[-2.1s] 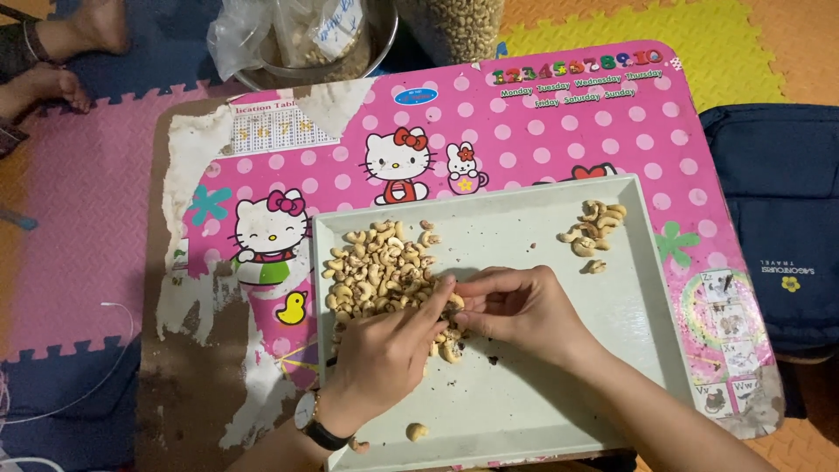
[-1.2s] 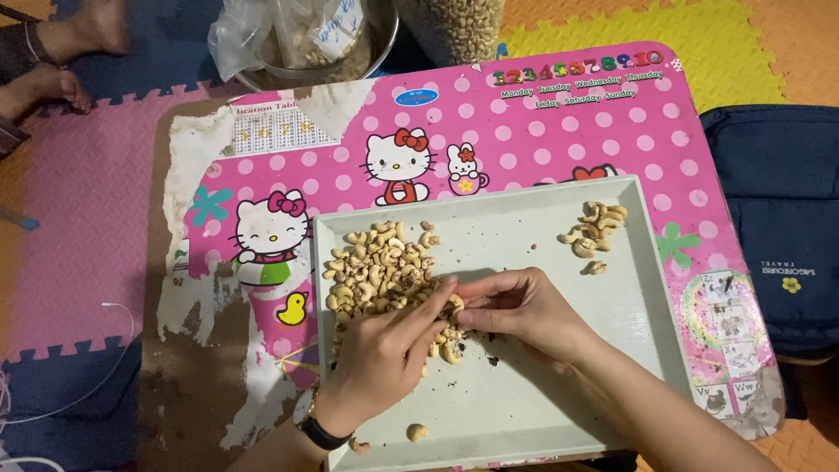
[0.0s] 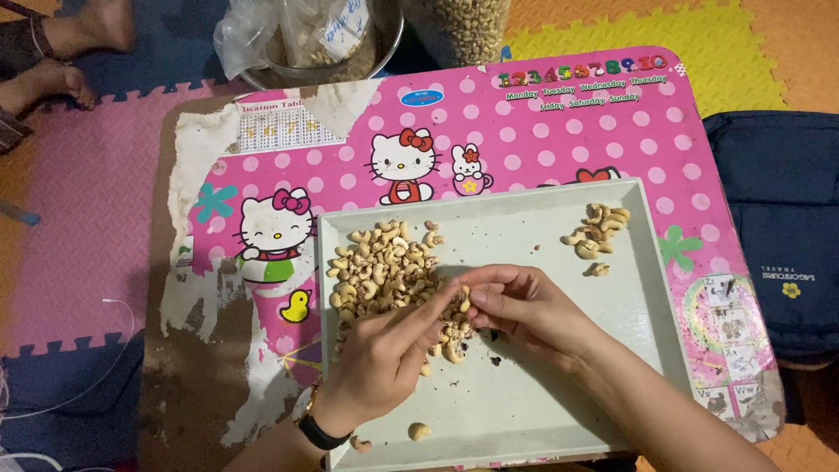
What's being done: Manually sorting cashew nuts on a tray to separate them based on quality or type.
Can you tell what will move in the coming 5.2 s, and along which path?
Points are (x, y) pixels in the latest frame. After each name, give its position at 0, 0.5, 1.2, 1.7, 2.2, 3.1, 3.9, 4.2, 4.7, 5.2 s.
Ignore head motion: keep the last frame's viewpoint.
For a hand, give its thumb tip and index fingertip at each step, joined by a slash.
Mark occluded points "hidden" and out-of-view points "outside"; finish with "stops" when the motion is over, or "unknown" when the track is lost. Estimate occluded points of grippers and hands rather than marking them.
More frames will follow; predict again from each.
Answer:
small dark-handled knife: hidden hidden hidden hidden hidden (331, 361) (432, 319) (429, 320) (430, 324) (410, 339)
left hand: (434, 331)/(454, 279) (429, 321)/(443, 272) (432, 320)/(447, 272) (426, 320)/(445, 271) (432, 325)/(451, 277) (432, 323)/(454, 279) (438, 324)/(432, 318) (436, 330)/(436, 318) (436, 333)/(441, 329) (439, 334)/(444, 338)
right hand: (477, 298)/(459, 284) (475, 310)/(461, 289) (470, 316)/(460, 297) (469, 319)/(459, 299) (466, 323)/(458, 297) (462, 327)/(460, 304) (464, 326)/(458, 300) (468, 325)/(462, 297) (467, 331)/(462, 308) (470, 331)/(458, 303)

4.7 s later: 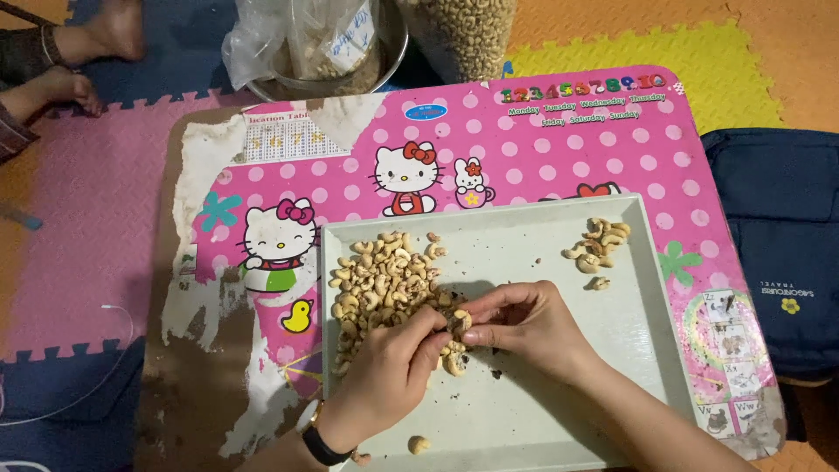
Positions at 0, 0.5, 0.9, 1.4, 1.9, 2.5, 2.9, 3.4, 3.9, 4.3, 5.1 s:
small dark-handled knife: (433, 333) (413, 348) (437, 331) (429, 323) (432, 320) (424, 338) (429, 360) (429, 371) (427, 337) (316, 373) (319, 370)
cashew nut: (463, 319) (461, 320) (461, 315) (461, 311) (459, 317) (536, 284) (581, 264) hidden hidden hidden hidden
left hand: (439, 341)/(443, 337) (442, 343)/(446, 347) (441, 335)/(439, 320) (437, 328)/(437, 316) (434, 321)/(429, 312) (422, 339)/(415, 343) (428, 358)/(428, 355) (442, 373)/(444, 332) (408, 348)/(431, 305) (412, 336)/(437, 297) (407, 337)/(438, 297)
right hand: (468, 340)/(463, 317) (471, 341)/(459, 312) (471, 334)/(458, 307) (470, 330)/(461, 307) (466, 337)/(456, 311) (511, 339)/(491, 327) (590, 271)/(588, 258) (448, 268)/(432, 248) (456, 320)/(441, 309) stops

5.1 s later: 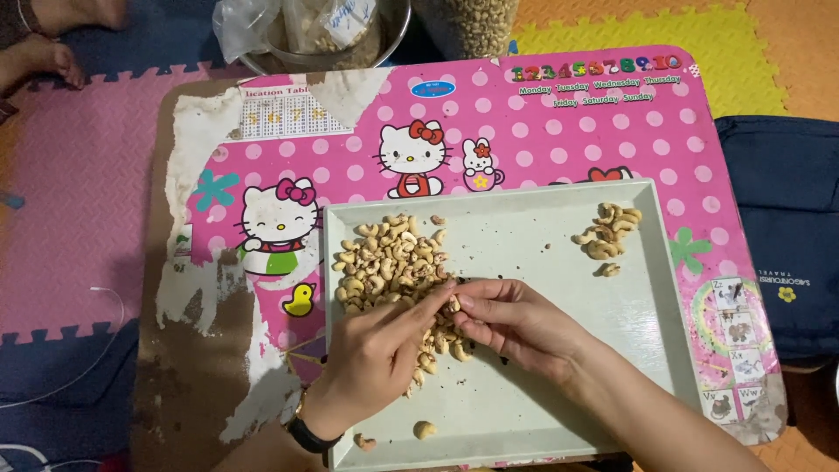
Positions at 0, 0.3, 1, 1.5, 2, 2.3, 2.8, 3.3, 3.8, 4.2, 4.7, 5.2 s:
small dark-handled knife: (325, 359) (323, 356) hidden hidden hidden hidden (401, 318) (402, 313) (397, 316) (392, 341) (429, 322) hidden
cashew nut: hidden hidden hidden hidden hidden hidden hidden hidden hidden (456, 321) (459, 302) (460, 303)
left hand: (416, 325)/(450, 284) (409, 324)/(453, 284) (414, 324)/(451, 285) (408, 328)/(449, 284) (413, 326)/(448, 283) (410, 326)/(443, 282) (419, 320)/(423, 307) (410, 316)/(415, 309) (410, 321)/(415, 302) (418, 339)/(430, 298) (425, 331)/(447, 287) (423, 329)/(451, 290)
right hand: (468, 304)/(451, 297) (468, 304)/(453, 297) (467, 305)/(452, 296) (465, 308)/(451, 300) (467, 306)/(455, 300) (463, 311)/(453, 303) (469, 317)/(466, 296) (470, 304)/(460, 292) (438, 390)/(428, 369) (470, 334)/(457, 310) (471, 317)/(464, 300) (467, 320)/(469, 306)

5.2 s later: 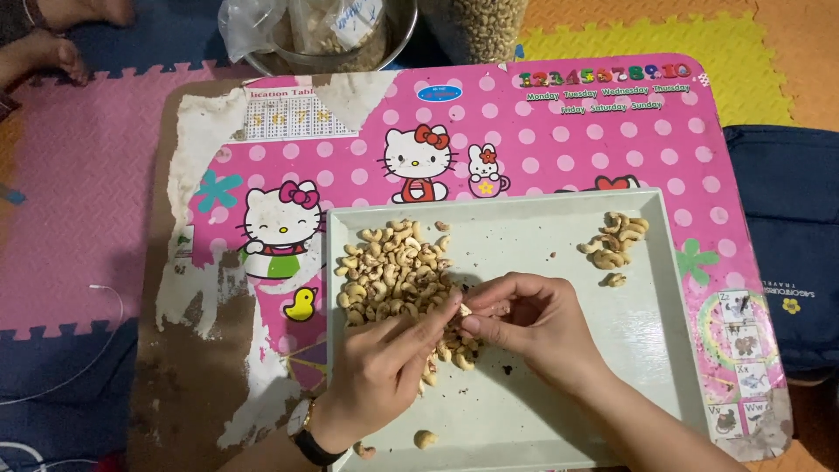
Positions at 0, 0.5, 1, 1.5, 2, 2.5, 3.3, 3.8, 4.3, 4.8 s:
small dark-handled knife: hidden hidden hidden hidden hidden hidden (414, 323) (420, 335) (445, 375) (408, 360)
cashew nut: (464, 309) (462, 311) (460, 310) (463, 312) (462, 306) (461, 310) (461, 306) (590, 251) hidden hidden
left hand: (426, 336)/(456, 298) (421, 340)/(452, 296) (420, 327)/(452, 297) (420, 335)/(457, 298) (424, 344)/(453, 295) (423, 337)/(451, 294) (422, 329)/(421, 314) (428, 335)/(433, 323) (442, 372)/(441, 359) (410, 368)/(430, 321)
right hand: (471, 328)/(473, 313) (468, 328)/(469, 313) (469, 327)/(469, 313) (471, 326)/(468, 313) (471, 326)/(466, 297) (468, 326)/(465, 306) (473, 322)/(468, 294) (603, 265)/(599, 243) (423, 262)/(411, 243) (448, 284)/(428, 251)

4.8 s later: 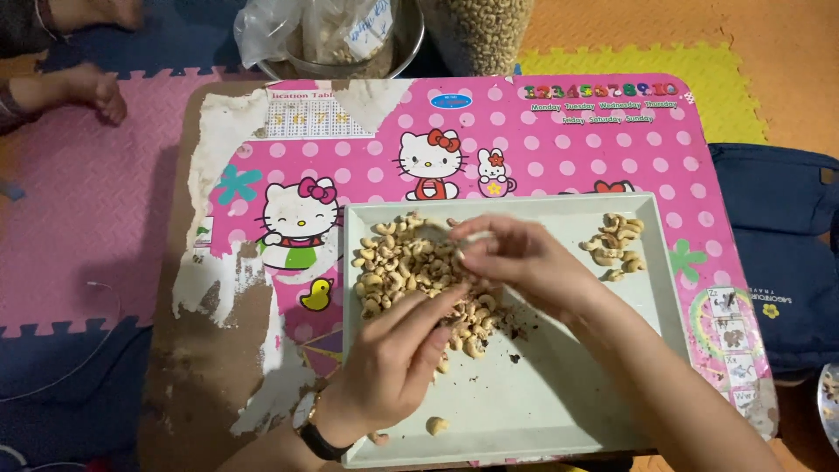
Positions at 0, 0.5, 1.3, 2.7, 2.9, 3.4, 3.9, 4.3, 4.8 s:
small dark-handled knife: (439, 325) (462, 316) (355, 343) (295, 293) (121, 289) (213, 287) (246, 287) (210, 287) (368, 306)
cashew nut: (460, 250) (478, 302) (478, 304) (477, 298) (482, 293) (490, 304) (488, 296) (490, 281) (480, 286)
left hand: (441, 333)/(461, 289) (449, 326)/(475, 276) (446, 319)/(479, 274) (246, 248)/(304, 274) (85, 293)/outside (184, 283)/(115, 214) (219, 281)/(161, 209) (171, 289)/(108, 233) (405, 284)/(399, 219)
right hand: (469, 264)/(449, 235) (485, 301)/(470, 294) (487, 300)/(478, 297) (487, 299)/(473, 294) (491, 288)/(471, 288) (493, 293)/(491, 301) (489, 306)/(480, 296) (493, 289)/(473, 272) (489, 290)/(471, 282)

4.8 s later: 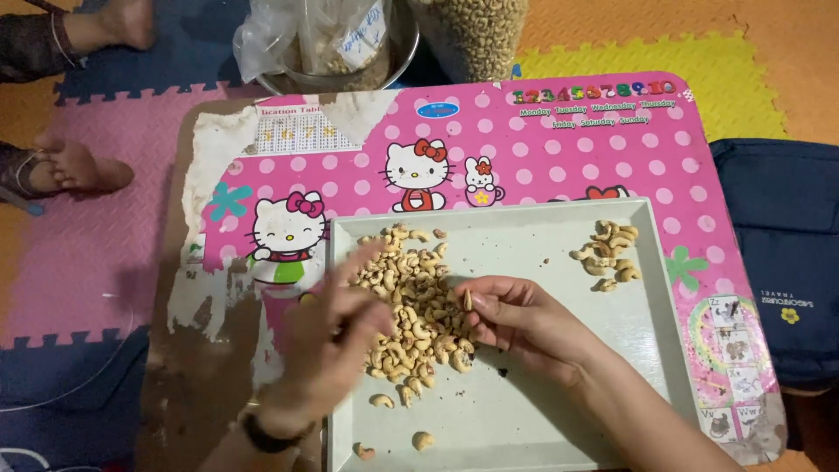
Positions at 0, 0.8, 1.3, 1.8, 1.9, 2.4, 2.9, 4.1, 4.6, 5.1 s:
small dark-handled knife: (341, 328) (338, 357) (340, 357) (339, 357) (339, 357) hidden hidden hidden hidden hidden
cashew nut: (467, 300) (460, 314) (461, 316) stops
left hand: (382, 304)/(371, 238) (430, 336)/(455, 286) (430, 339)/(457, 290) (428, 332)/(461, 296) stops
right hand: (476, 304)/(458, 295) (468, 315)/(452, 309) (469, 315)/(452, 310) (471, 316)/(453, 311) stops

